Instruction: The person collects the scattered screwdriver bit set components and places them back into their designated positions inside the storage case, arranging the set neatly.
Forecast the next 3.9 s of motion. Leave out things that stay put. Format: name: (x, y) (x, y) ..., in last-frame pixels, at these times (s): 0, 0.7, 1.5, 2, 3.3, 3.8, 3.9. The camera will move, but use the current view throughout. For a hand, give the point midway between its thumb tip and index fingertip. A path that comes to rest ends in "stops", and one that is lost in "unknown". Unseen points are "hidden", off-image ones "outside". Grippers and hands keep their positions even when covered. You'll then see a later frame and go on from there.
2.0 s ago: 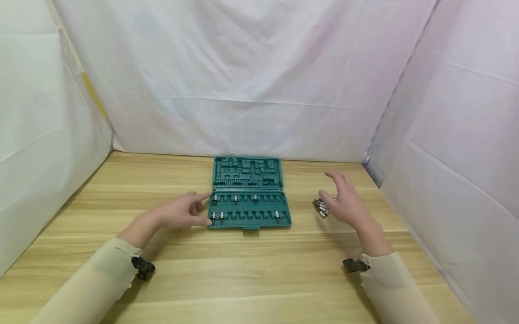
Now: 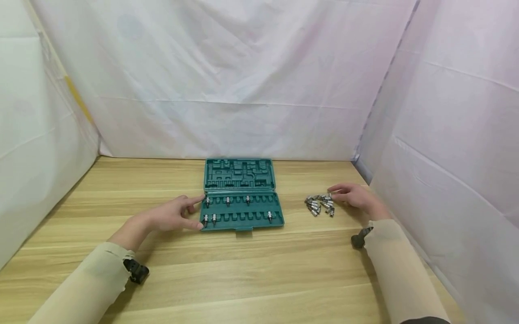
silver socket screwdriver bit: (330, 196) (331, 196) (332, 188) (321, 178) (264, 181) (241, 185) (237, 186)
right hand: (332, 195) (333, 196) (333, 188) (322, 177) (264, 182) (240, 186) (237, 187)

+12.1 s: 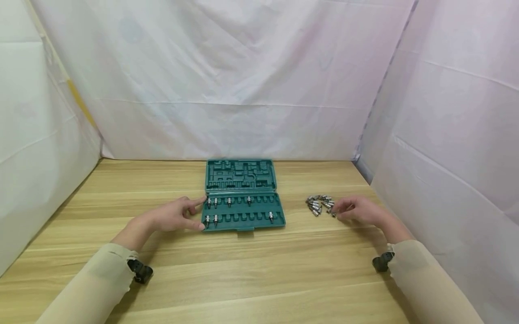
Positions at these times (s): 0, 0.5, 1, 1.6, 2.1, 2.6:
silver socket screwdriver bit: (333, 213) (335, 216) (322, 205) (294, 193) (269, 187) (251, 185)
right hand: (337, 216) (337, 217) (323, 208) (294, 191) (269, 186) (249, 184)

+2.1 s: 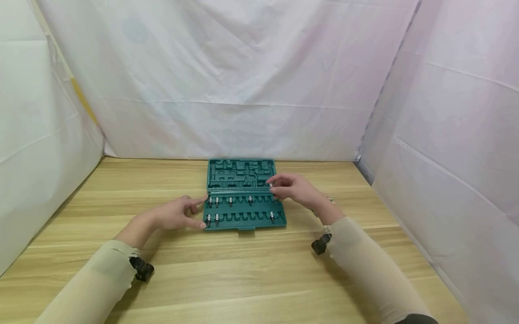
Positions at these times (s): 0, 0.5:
silver socket screwdriver bit: (271, 187) (252, 184)
right hand: (270, 186) (251, 184)

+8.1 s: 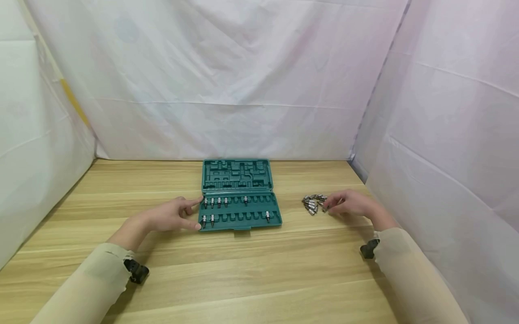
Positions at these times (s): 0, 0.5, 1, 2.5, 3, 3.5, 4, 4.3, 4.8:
silver socket screwdriver bit: (324, 210) (325, 212) (316, 202) (259, 190) (245, 191) (237, 193) (234, 197) stops
right hand: (328, 211) (327, 214) (319, 204) (259, 190) (244, 191) (236, 194) (232, 197) stops

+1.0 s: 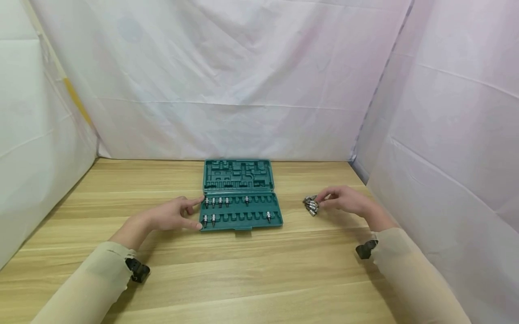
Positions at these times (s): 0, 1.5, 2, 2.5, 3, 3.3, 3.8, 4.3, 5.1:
silver socket screwdriver bit: (317, 202) (260, 191) (246, 191) (238, 193) (235, 197) (233, 199) stops
right hand: (320, 205) (260, 191) (245, 191) (237, 195) (234, 197) stops

